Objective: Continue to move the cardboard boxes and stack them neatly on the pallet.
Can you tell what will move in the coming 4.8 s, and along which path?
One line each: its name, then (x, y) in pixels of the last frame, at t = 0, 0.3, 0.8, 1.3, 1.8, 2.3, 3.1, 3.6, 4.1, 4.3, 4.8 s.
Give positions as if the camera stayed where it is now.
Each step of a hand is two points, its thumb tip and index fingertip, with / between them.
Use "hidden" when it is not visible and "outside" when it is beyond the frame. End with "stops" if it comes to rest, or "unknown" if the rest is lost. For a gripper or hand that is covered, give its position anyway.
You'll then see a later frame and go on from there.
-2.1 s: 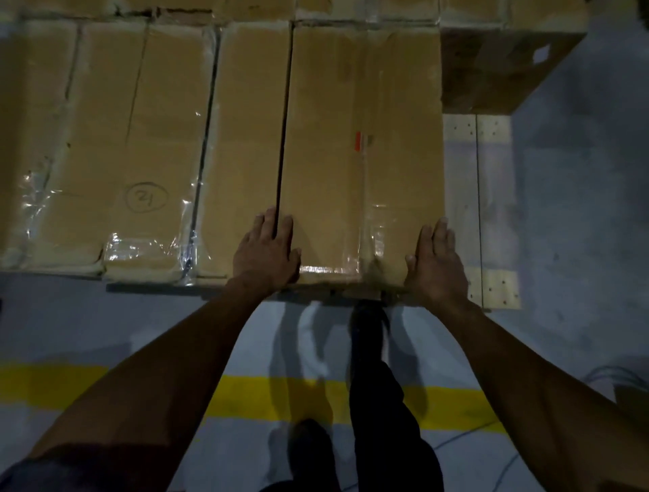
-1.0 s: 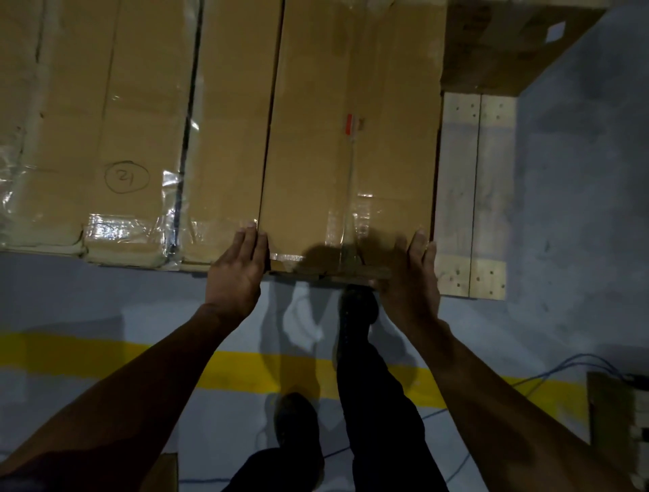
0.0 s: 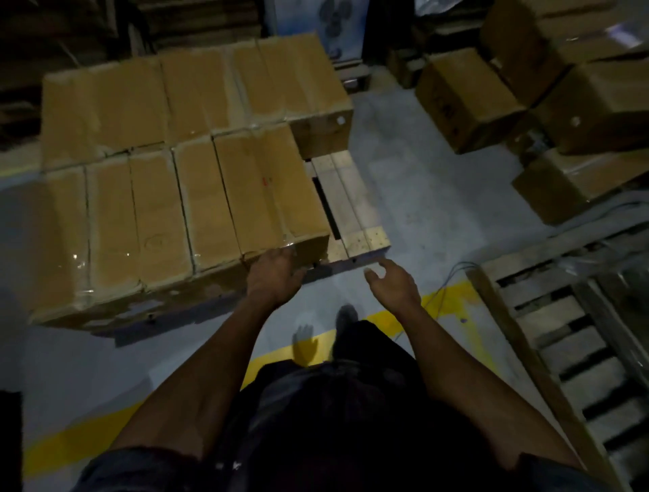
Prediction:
brown cardboard box with pale taped seam and edges: (600, 105) (600, 105) (600, 105) (600, 105) (600, 105) (600, 105) (610, 111) (596, 122) (594, 124) (600, 120) (647, 103)
left hand: (304, 268)/(290, 251) (356, 244)/(340, 231) (477, 160)/(450, 155) (530, 93)/(505, 97) (579, 38)/(564, 42) (644, 6)/(627, 11) outside/(641, 56) (631, 74)/(629, 65) (633, 72)/(629, 64) outside/(642, 57) outside
right hand: (366, 268)/(378, 261) (421, 250)/(433, 245) (525, 178)/(531, 180) (569, 113)/(573, 124) (624, 48)/(621, 70) outside outside (641, 91)/outside (642, 94)/outside outside outside

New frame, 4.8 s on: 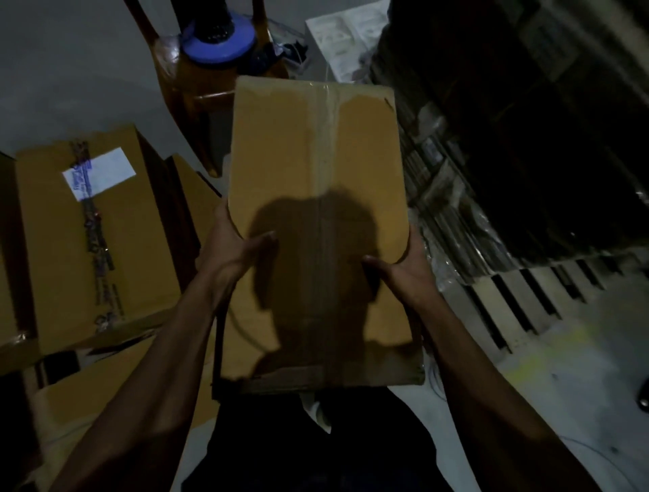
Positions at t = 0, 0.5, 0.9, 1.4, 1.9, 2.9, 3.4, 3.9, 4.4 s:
brown cardboard box with pale taped seam and edges: (319, 235) (401, 288) (472, 414) outside outside outside outside outside outside
left hand: (281, 231)/(238, 194) (361, 292)/(321, 204) (456, 437)/(449, 295) outside outside unknown
right hand: (359, 254)/(402, 220) (457, 372)/(539, 336) outside outside outside outside outside outside outside

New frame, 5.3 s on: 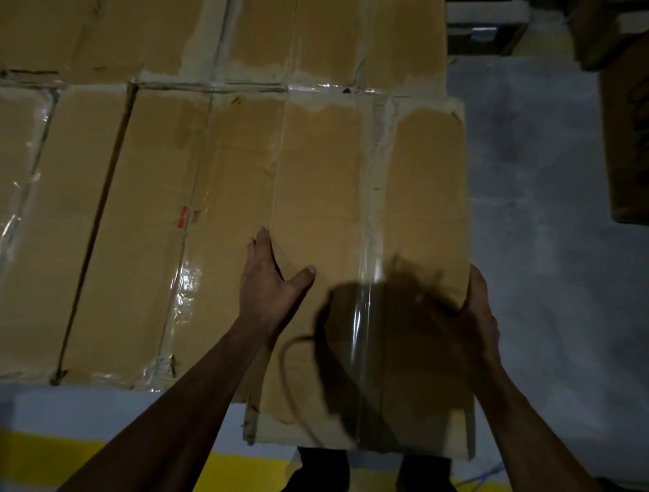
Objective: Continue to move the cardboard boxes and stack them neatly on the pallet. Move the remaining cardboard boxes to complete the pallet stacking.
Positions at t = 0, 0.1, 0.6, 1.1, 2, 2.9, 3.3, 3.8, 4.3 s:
brown cardboard box with pale taped seam and edges: (368, 264) (367, 262) (362, 256) (362, 256) (358, 249) (360, 256) (367, 254) stops
left hand: (315, 267)/(265, 226) (313, 263)/(261, 223) (309, 257)/(261, 220) (309, 251)/(268, 217) (269, 412)/(249, 346) (227, 413)/(237, 368) (238, 415)/(240, 367) outside unknown
right hand: (416, 298)/(453, 263) (413, 290)/(454, 254) (409, 285)/(449, 250) (401, 277)/(450, 247) (412, 406)/(430, 359) (411, 425)/(418, 367) (411, 425)/(422, 367) outside unknown

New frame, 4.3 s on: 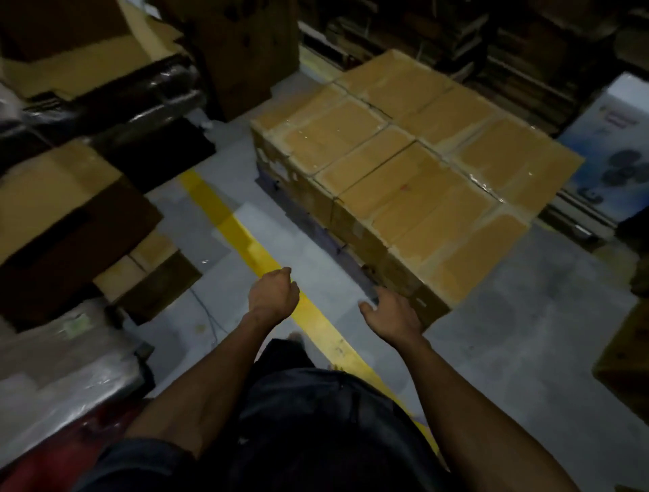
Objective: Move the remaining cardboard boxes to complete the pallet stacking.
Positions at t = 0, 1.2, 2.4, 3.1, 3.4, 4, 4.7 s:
brown cardboard box with clear tape and black side strip: (66, 225) (66, 225) (56, 232) (65, 240) (59, 226) (45, 167) (100, 53)
left hand: (292, 280)/(286, 270) (110, 203)/(107, 212) (11, 231)/(34, 242) (16, 230)/(55, 250) (10, 209)/(41, 236) (20, 150)/(1, 173) (53, 25)/outside
right hand: (359, 299)/(373, 286) (172, 166)/(181, 156) (45, 155)/(44, 154) (27, 183)/(17, 184) (25, 169)/(18, 169) (53, 109)/(45, 99) (110, 4)/(129, 5)

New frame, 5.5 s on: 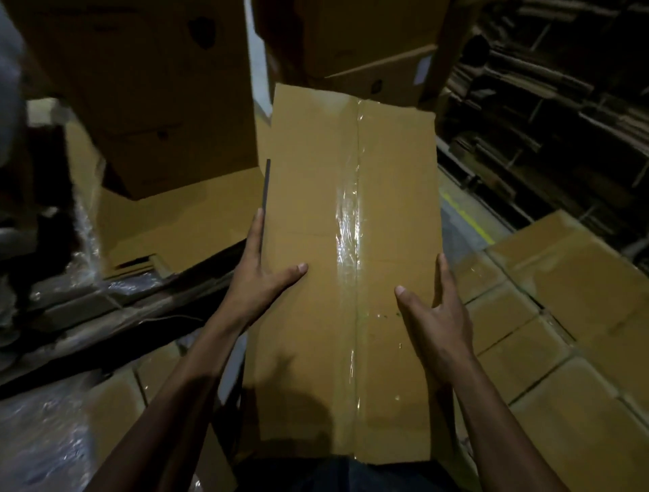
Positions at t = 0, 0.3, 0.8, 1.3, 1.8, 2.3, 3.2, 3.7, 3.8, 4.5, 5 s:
brown cardboard box with clear tape and black side strip: (350, 272) (377, 243) (429, 206) (465, 206) (486, 204) (520, 218) (557, 245) (573, 236) (574, 238) (587, 230) (585, 231)
left hand: (304, 264)/(257, 205) (363, 203)/(327, 154) (427, 143)/(405, 105) (466, 120)/(467, 95) (492, 117)/(499, 98) (539, 136)/(542, 125) (578, 192)/(573, 180) (557, 194)/(541, 200) (535, 203)/(521, 210) (565, 206)/(551, 218) (563, 207)/(543, 220)
right hand: (399, 285)/(447, 252) (432, 235)/(475, 215) (485, 181)/(528, 174) (501, 156)/(542, 164) (522, 146)/(563, 158) (573, 166)/(610, 183) (619, 220)/outside (603, 231)/(583, 260) (604, 235)/(581, 266) (616, 261)/(609, 283) (613, 269)/(604, 289)

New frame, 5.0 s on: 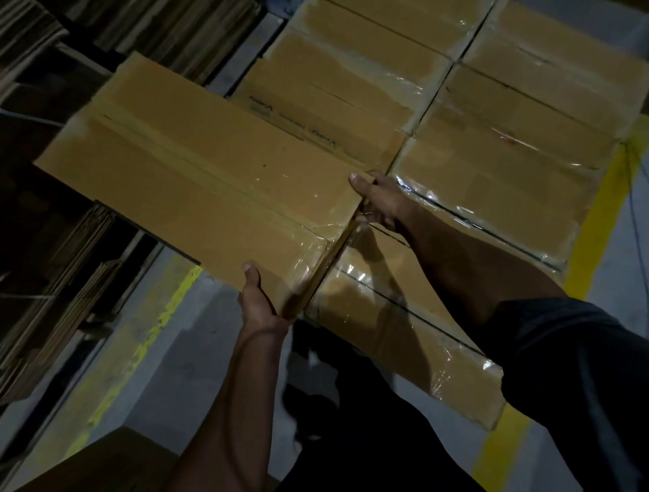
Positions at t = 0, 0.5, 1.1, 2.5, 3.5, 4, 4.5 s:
brown cardboard box with clear tape and black side strip: (203, 185) (204, 182) (200, 178) (232, 196) stops
left hand: (251, 258)/(268, 271) (255, 259)/(275, 263) (254, 257)/(269, 271) (326, 367)/(313, 356) outside/(614, 379) outside outside
right hand: (350, 176)/(362, 176) (351, 172)/(352, 179) (354, 170)/(364, 174) (425, 343)/(441, 327) outside outside outside

